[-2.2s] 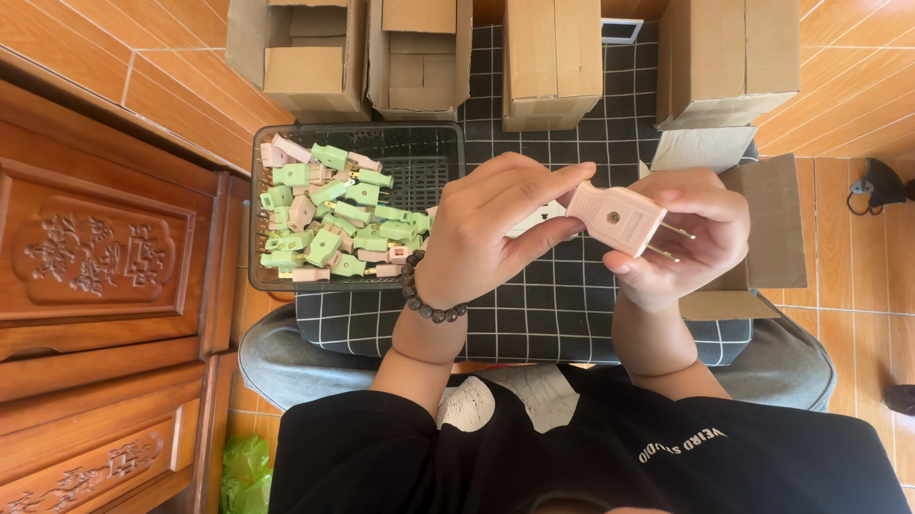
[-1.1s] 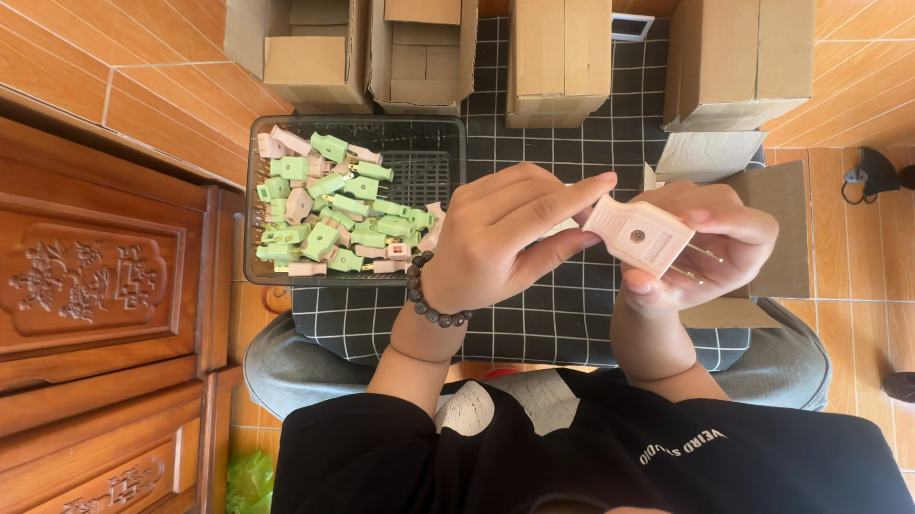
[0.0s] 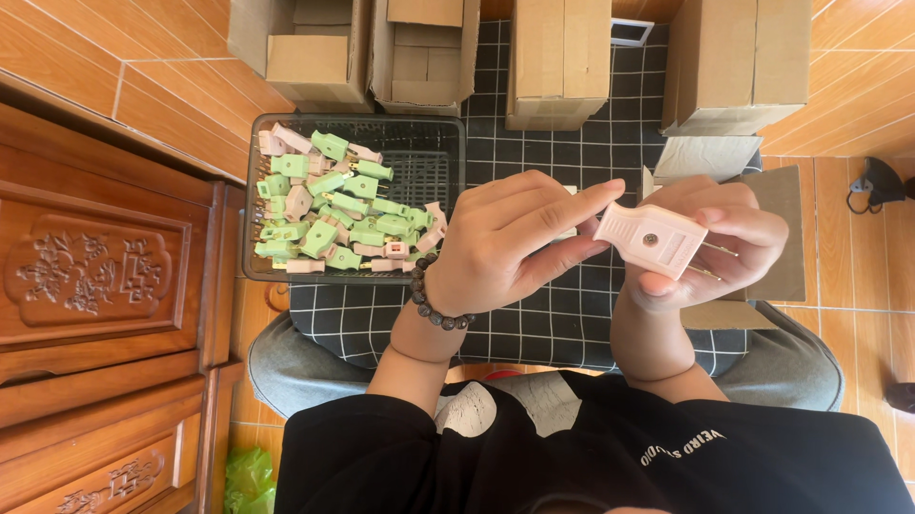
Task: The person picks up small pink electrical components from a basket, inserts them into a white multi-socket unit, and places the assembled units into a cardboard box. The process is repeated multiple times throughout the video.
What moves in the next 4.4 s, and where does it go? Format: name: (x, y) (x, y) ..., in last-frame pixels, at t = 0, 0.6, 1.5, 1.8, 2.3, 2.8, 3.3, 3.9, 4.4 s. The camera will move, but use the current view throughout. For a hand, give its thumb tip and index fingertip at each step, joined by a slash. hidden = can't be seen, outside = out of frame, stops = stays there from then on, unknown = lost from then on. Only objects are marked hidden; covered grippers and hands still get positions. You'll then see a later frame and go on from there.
pink two-pin plug: (650, 238) (659, 238) (663, 275) (650, 277) (658, 275) (705, 279) (684, 273) (669, 287) (642, 274)
left hand: (606, 234)/(613, 188) (612, 231)/(620, 185) (611, 258)/(630, 219) (600, 256)/(614, 221) (606, 261)/(618, 223) (645, 262)/(667, 225) (652, 294)/(641, 249) (640, 307)/(646, 260) (611, 287)/(625, 237)
right hand: (651, 280)/(712, 221) (655, 284)/(720, 224) (663, 313)/(722, 266) (646, 312)/(710, 272) (655, 312)/(715, 267) (711, 320)/(757, 265) (694, 312)/(733, 239) (654, 321)/(707, 270) (598, 298)/(678, 252)

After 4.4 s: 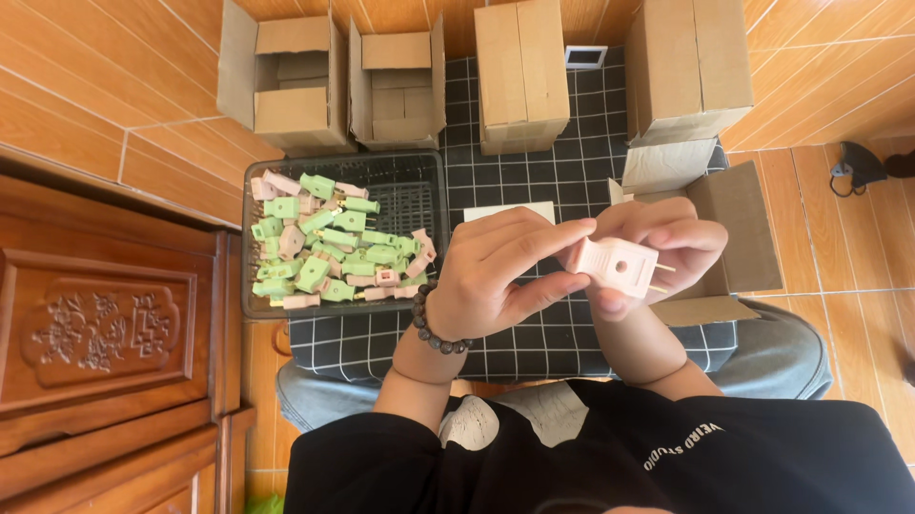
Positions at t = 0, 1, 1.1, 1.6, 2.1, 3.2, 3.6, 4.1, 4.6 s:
pink two-pin plug: (616, 264) (566, 229) (567, 230) (540, 231) (526, 246) (523, 243) (521, 240) (536, 252) (537, 252)
left hand: (588, 278)/(593, 231) (532, 235)/(533, 215) (533, 238)/(532, 216) (505, 238)/(504, 218) (490, 249)/(485, 228) (499, 266)/(482, 221) (490, 251)/(482, 208) (497, 269)/(493, 221) (500, 271)/(497, 223)
right hand: (582, 292)/(648, 242) (562, 252)/(619, 212) (563, 252)/(621, 214) (539, 256)/(600, 216) (531, 269)/(574, 223) (526, 284)/(566, 224) (519, 273)/(569, 219) (536, 292)/(585, 224) (540, 295)/(587, 228)

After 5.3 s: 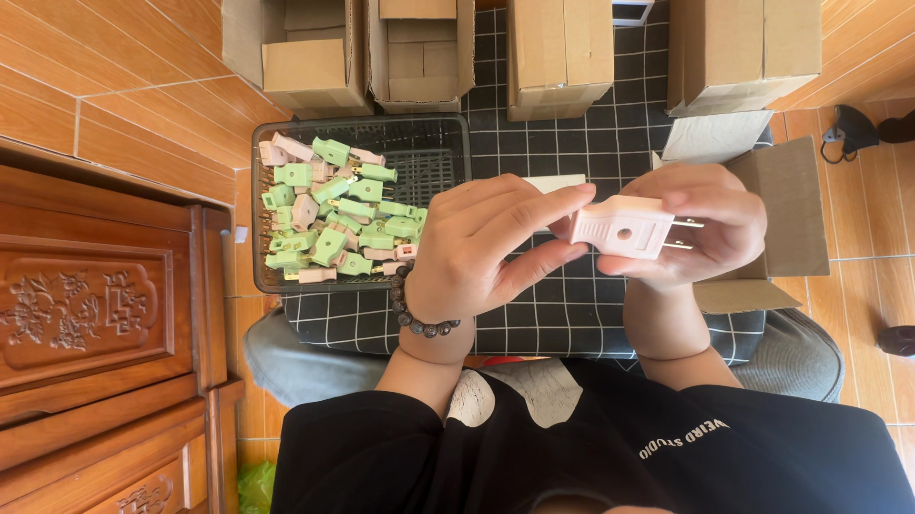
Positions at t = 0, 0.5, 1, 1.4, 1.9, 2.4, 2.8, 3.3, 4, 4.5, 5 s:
pink two-pin plug: (623, 228) (610, 229) (567, 159) (507, 186) (522, 181) (537, 176) (550, 171) (554, 173) (559, 175) (580, 240) (719, 177)
left hand: (587, 239)/(587, 186) (584, 223)/(584, 180) (559, 196)/(550, 141) (515, 190)/(501, 191) (519, 178)/(524, 187) (521, 194)/(518, 182) (548, 179)/(549, 160) (567, 174)/(564, 175) (570, 194)/(551, 171) (563, 263)/(570, 237) (542, 286)/(551, 257)
right hand: (603, 263)/(681, 200) (588, 271)/(651, 211) (600, 237)/(641, 148) (520, 225)/(547, 157) (524, 224)/(546, 158) (523, 226)/(548, 160) (523, 226)/(551, 161) (526, 223)/(557, 161) (529, 224)/(555, 169) (578, 252)/(582, 226) (716, 175)/(722, 178)

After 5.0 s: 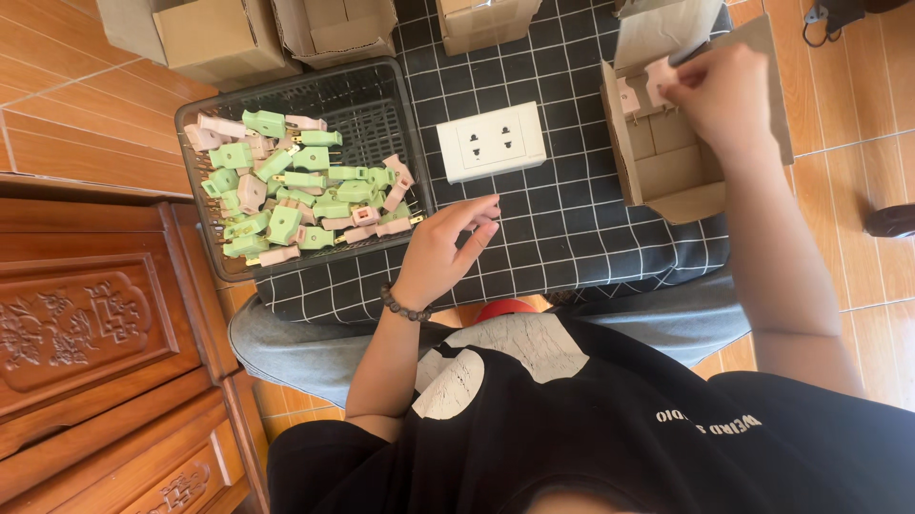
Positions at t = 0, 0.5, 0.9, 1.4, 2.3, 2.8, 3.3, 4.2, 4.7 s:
pink two-pin plug: (661, 81) (638, 84) (604, 107) (604, 107) (604, 107) (604, 107) hidden hidden hidden
pink two-pin plug: (250, 193) (250, 193) hidden hidden hidden (337, 133) (473, 154) (472, 138) (468, 148)
left hand: (492, 228)/(497, 197) (474, 233)/(479, 210) (306, 154)/(310, 138) (223, 154)/(237, 143) (279, 159)/(277, 160) (367, 143)/(338, 85) (464, 171)/(443, 128) (476, 177)/(441, 104) (453, 167)/(430, 112)
right hand: (664, 80)/(671, 82) (666, 93)/(664, 72) (635, 155)/(646, 106) (614, 212)/(630, 186) (636, 195)/(644, 176) (521, 204)/(528, 187) (498, 173)/(507, 111) (498, 168)/(522, 107) (497, 166)/(523, 115)

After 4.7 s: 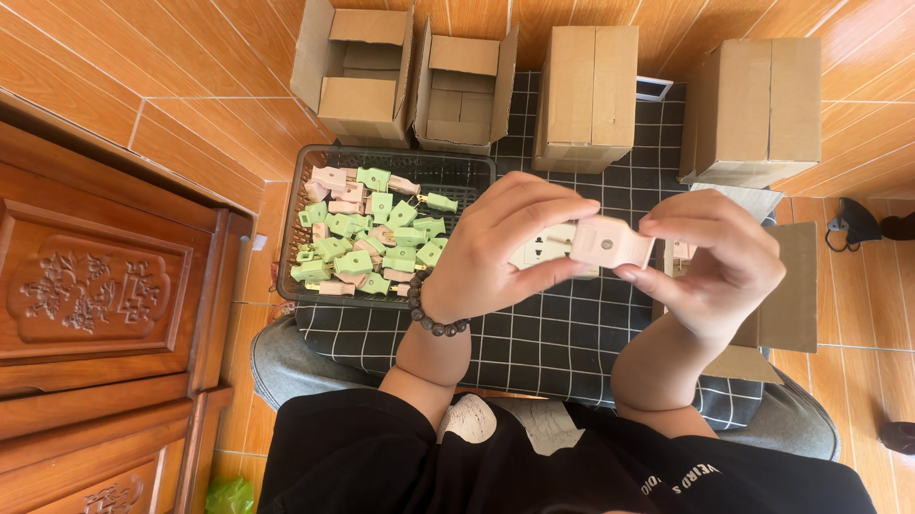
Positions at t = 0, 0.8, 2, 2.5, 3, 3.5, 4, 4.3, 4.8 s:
pink two-pin plug: (612, 244) (605, 260) (638, 247) (620, 231) (625, 237) (625, 262) (637, 261) (634, 250) (620, 241)
left hand: (588, 255)/(590, 210) (604, 273)/(618, 225) (618, 283)/(621, 219) (621, 262)/(631, 196) (625, 263)/(630, 223) (605, 285)/(603, 227) (614, 272)/(625, 227) (611, 260)/(616, 213) (620, 269)/(617, 210)
right hand: (615, 265)/(648, 231) (583, 292)/(612, 268) (661, 261)/(666, 211) (650, 239)/(652, 207) (615, 298)/(654, 217) (645, 283)/(660, 225) (630, 309)/(668, 255) (643, 292)/(673, 228) (643, 262)/(661, 205)

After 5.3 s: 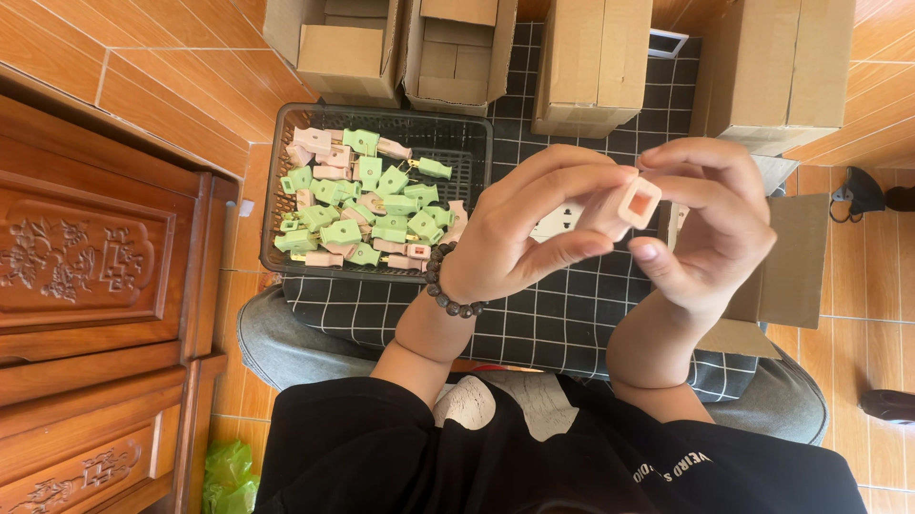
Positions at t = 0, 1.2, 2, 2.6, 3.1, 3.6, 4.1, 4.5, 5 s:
pink two-pin plug: (622, 206) (628, 211) (623, 207) (637, 221) (625, 205) (634, 217) (621, 206) (625, 198) (568, 166)
left hand: (612, 251)/(623, 181) (618, 228)/(624, 166) (619, 231)/(620, 175) (611, 249)/(616, 198) (628, 233)/(641, 208) (609, 248)/(608, 199) (582, 199)/(615, 175) (606, 230)/(627, 187) (574, 180)/(574, 143)
right hand: (635, 240)/(635, 180) (656, 241)/(712, 214) (664, 247)/(676, 172) (661, 266)/(653, 203) (611, 228)/(622, 158) (656, 252)/(645, 199) (632, 218)/(655, 206) (639, 215)/(664, 173) (606, 181)/(611, 142)

